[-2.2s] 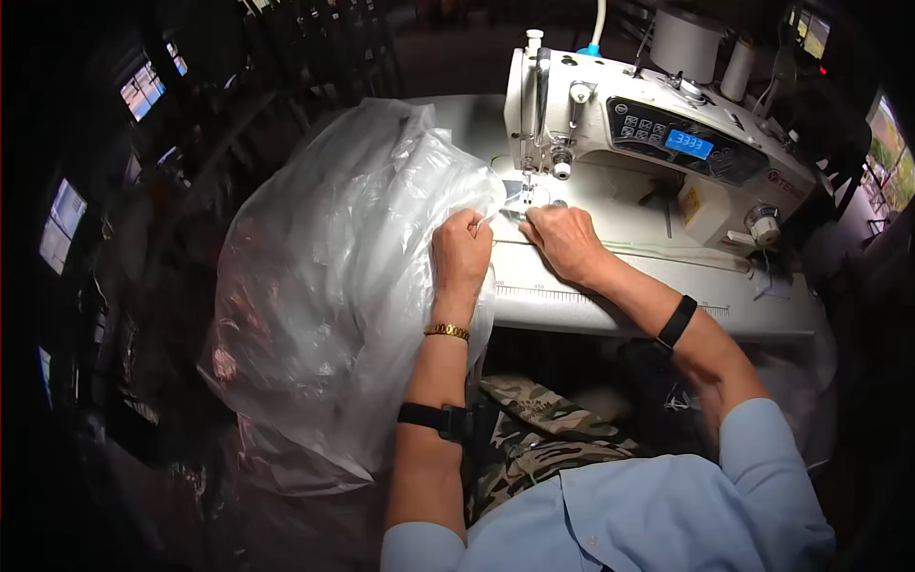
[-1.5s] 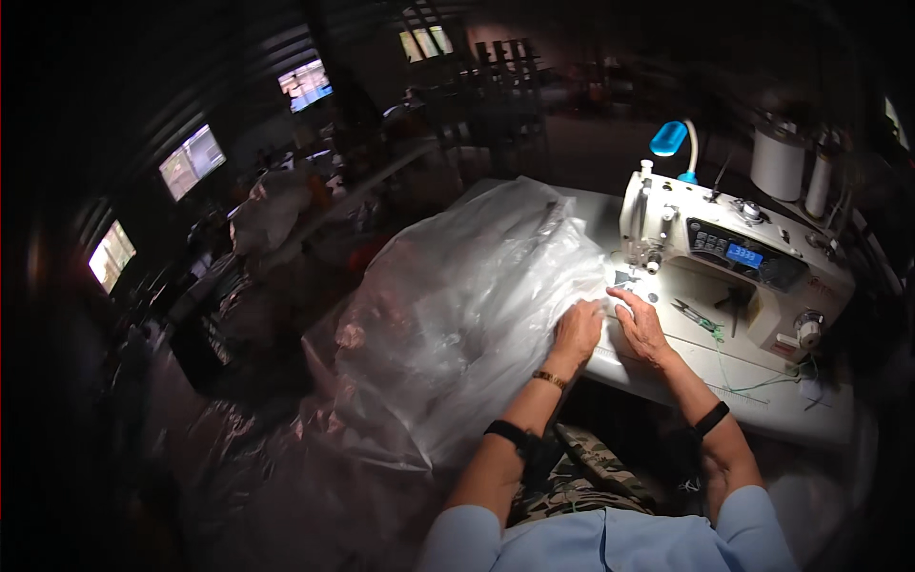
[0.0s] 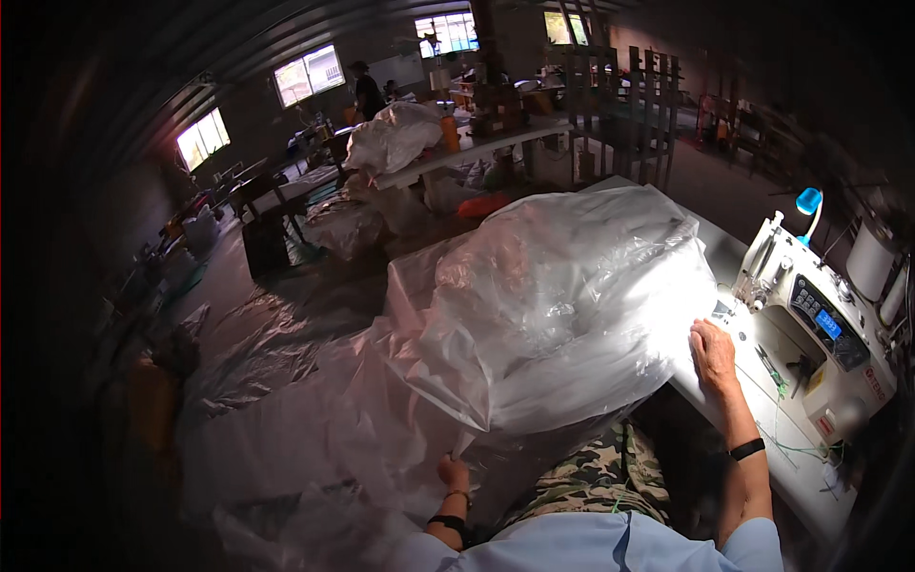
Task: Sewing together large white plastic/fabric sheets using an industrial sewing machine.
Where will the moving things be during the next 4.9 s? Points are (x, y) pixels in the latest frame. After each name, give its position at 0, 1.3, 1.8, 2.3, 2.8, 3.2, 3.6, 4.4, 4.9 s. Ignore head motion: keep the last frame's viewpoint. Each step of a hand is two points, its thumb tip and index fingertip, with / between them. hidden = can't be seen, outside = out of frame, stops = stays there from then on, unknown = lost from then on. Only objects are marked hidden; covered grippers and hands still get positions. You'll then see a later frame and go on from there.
white woven plastic sheet: (357, 465) (451, 359) (416, 301) (383, 309) (388, 357) (464, 428) (392, 384) (428, 382) (420, 371)
left hand: (457, 454)/(449, 450) (436, 256)/(429, 212) (279, 120)/(337, 75) (170, 118)/(162, 105) (269, 159)/(277, 162) (484, 323)/(494, 304) (279, 185)/(284, 175) (391, 234)/(394, 224) (385, 163)/(365, 168)
right hand: (694, 336)/(693, 331) (568, 349)/(547, 344) (524, 375)/(518, 360) (552, 347)/(565, 318) (542, 358)/(549, 370) (527, 352)/(537, 346) (559, 380)/(570, 377) (594, 373)/(597, 369) (651, 390)/(650, 377)

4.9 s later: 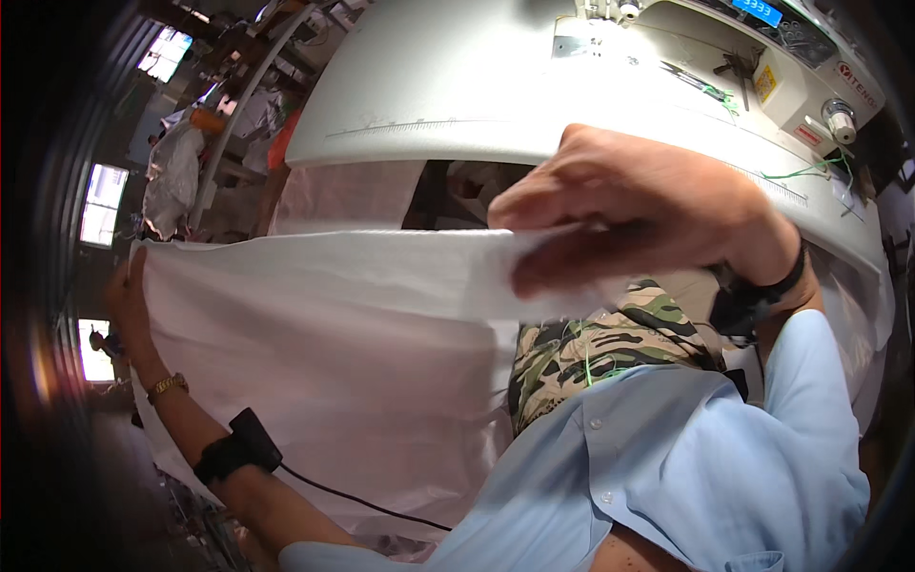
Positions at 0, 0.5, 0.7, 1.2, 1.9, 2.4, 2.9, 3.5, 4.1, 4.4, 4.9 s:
white woven plastic sheet: (336, 357) (482, 245) (495, 255) (567, 245) (588, 305) (457, 348) stops
white woven plastic sheet: (851, 307) (851, 307) (851, 307) (851, 307) (842, 360) (891, 340) (885, 283) (745, 94) (552, 187) (561, 155) (551, 184)
left hand: (138, 251)/(135, 272) (533, 128)/(540, 85) (583, 135)/(578, 105) (663, 170)/(663, 152) (720, 283)/(698, 270) (705, 361)/(726, 289) (753, 340)/(743, 293) (232, 228)/(242, 237) (287, 133)/(277, 140) (200, 128)/(204, 130) (279, 148)/(272, 155)
right hand: (536, 253)/(521, 231) (611, 149)/(609, 148) (627, 211)/(617, 222) (794, 298)/(792, 299) (863, 326)/(861, 323) unknown

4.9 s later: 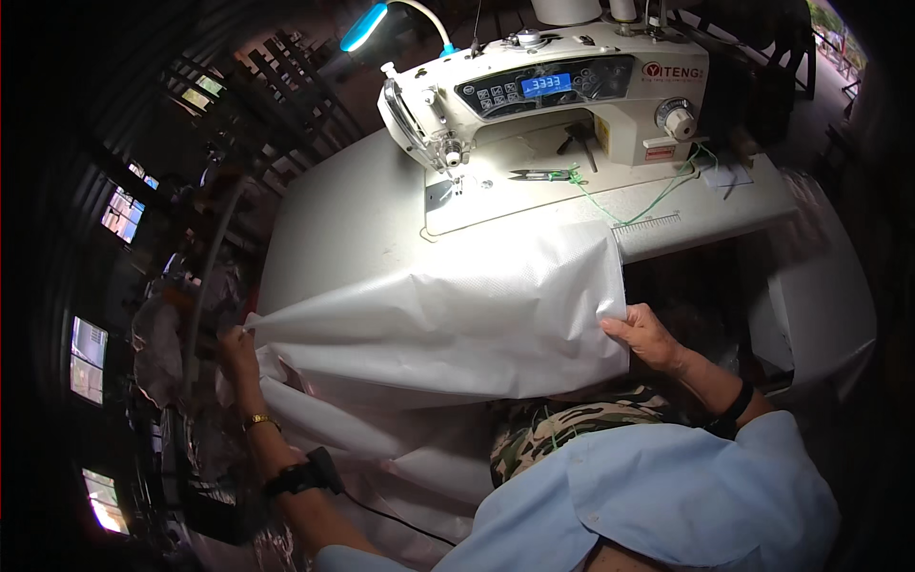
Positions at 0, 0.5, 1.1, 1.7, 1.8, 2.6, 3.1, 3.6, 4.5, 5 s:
white woven plastic sheet: (400, 465) (400, 465) (380, 456) (455, 356) (463, 354) (465, 377) (403, 430) (402, 451) (445, 377) (435, 389)
white woven plastic sheet: (443, 322) (438, 323) (416, 308) (338, 310) (337, 297) (343, 329) (354, 344) (348, 363) (295, 383) (297, 376)
left hand: (248, 331)/(243, 337) (252, 331)/(251, 333) (169, 385)/(162, 397) (484, 224)/(477, 228) (484, 232)/(480, 236) (487, 253)/(484, 256) (518, 282)/(515, 273) (509, 289)/(502, 287) (400, 332)/(380, 339) (439, 299)/(411, 288)
right hand: (603, 327)/(594, 335) (539, 319)/(534, 274) (456, 309)/(445, 250) (496, 264)/(483, 250) (510, 246)/(501, 221) (516, 236)/(518, 221) (520, 239)/(518, 234) (533, 289)/(522, 290) (534, 265)/(543, 266) (452, 297)/(436, 287)

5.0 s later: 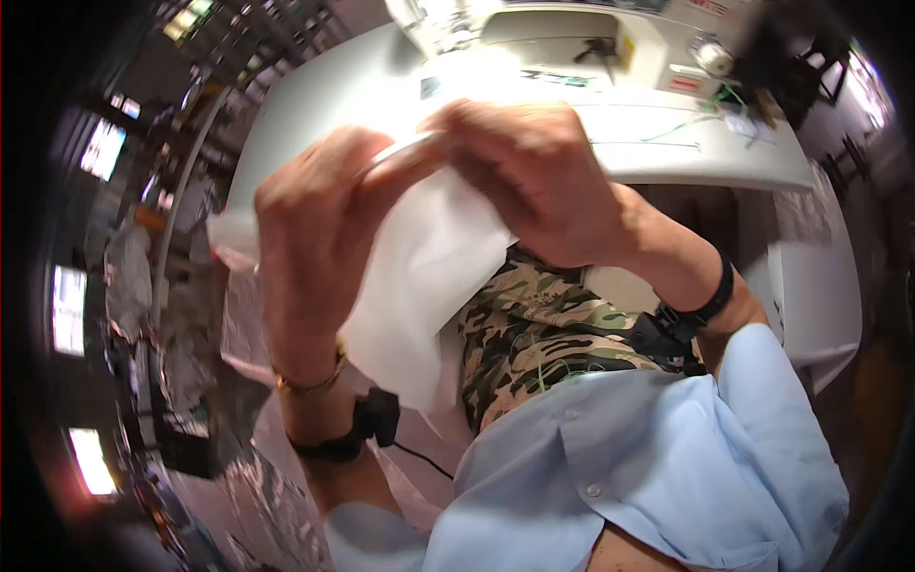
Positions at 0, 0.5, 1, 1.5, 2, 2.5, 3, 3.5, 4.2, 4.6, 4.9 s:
white woven plastic sheet: (407, 300) (387, 285) (365, 270) (348, 321) (368, 307) (348, 314) (369, 274) (365, 278) (368, 262) (395, 251) (408, 260)
white woven plastic sheet: (240, 272) (375, 182) (358, 172) (374, 204) (376, 213) (439, 219) (346, 191) (346, 190) (409, 192) (311, 173) (319, 177)
left hand: (427, 168)/(392, 154) (268, 157)/(254, 158) (224, 123)/(221, 150) (192, 145)/(205, 179) (180, 161)/(194, 185) (189, 160)/(202, 171) (194, 154)/(206, 158) (194, 159)/(189, 151) (203, 139)/(208, 139) (160, 163)/(169, 149) (172, 151)/(178, 145)
right hand: (445, 165)/(425, 149) (469, 259)/(481, 224) (456, 262)/(463, 235) (461, 341)/(438, 314) (370, 252)/(382, 260) (387, 254)/(378, 205) (430, 231)/(420, 212) (442, 223)/(423, 233) (474, 266)/(490, 269) (500, 179)/(504, 177) (509, 184)/(524, 194)

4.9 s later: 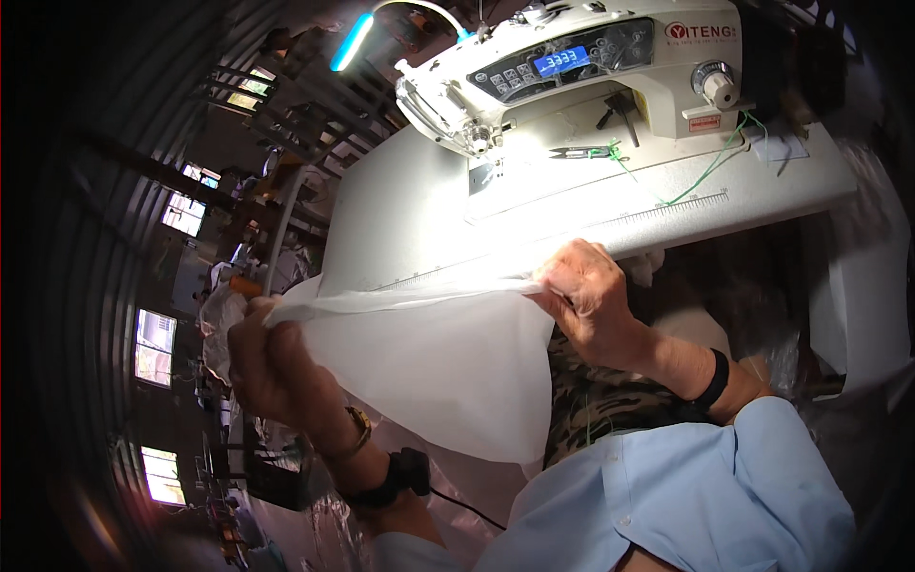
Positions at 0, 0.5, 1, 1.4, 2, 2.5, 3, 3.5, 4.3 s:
white woven plastic sheet: (443, 365) (513, 369) (538, 371) (536, 371) (541, 375) (533, 381) (510, 377) (505, 365) (504, 337)
white woven plastic sheet: (386, 290) (352, 378) (403, 351) (403, 351) (397, 356) (390, 361) (371, 371) (365, 360) (356, 366)
left hand: (276, 311)/(277, 303) (444, 225)/(447, 247) (528, 279)/(531, 290) (535, 280)/(535, 288) (540, 270)/(542, 292) (539, 255)/(545, 285) (493, 232)/(495, 247) (496, 225)/(499, 237) (498, 186)/(502, 193)
right hand: (532, 285)/(548, 289) (627, 352)/(644, 354) (567, 297)/(566, 254) (547, 299)/(568, 312) (560, 290)/(573, 297) (585, 309)/(554, 256) (608, 326)/(590, 290) (514, 251)/(526, 270) (540, 225)/(522, 184)

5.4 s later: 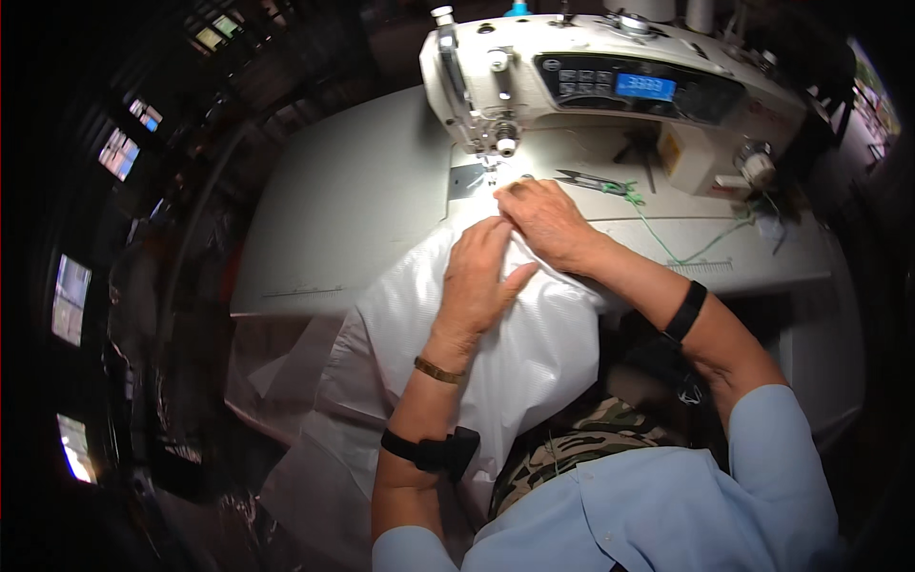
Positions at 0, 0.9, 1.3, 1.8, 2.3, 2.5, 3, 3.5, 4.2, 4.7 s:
white woven plastic sheet: (465, 379) (471, 331) (473, 325) (471, 325) (472, 329) (469, 326) (469, 361) (425, 341) (415, 409) (422, 432)
white woven plastic sheet: (300, 379) (289, 359) (282, 360) (279, 362) (282, 365) (281, 361) (280, 374) (284, 368) (568, 376) (581, 357)
left hand: (530, 264)/(507, 223) (505, 245)/(488, 207) (506, 228)/(490, 200) (498, 223)/(490, 202) (486, 233)/(487, 206) (484, 230)/(486, 206) (507, 305)/(480, 252) (430, 487)/(421, 481) (315, 462)/(313, 457) (373, 453)/(366, 441)
right hand: (509, 218)/(506, 207) (495, 216)/(500, 203) (501, 197)/(505, 193) (503, 157)/(499, 165) (505, 158)/(499, 161) (503, 159)/(501, 163) (537, 215)/(534, 201) (557, 329)/(564, 324) (625, 398)/(621, 396) (516, 415)/(499, 397)

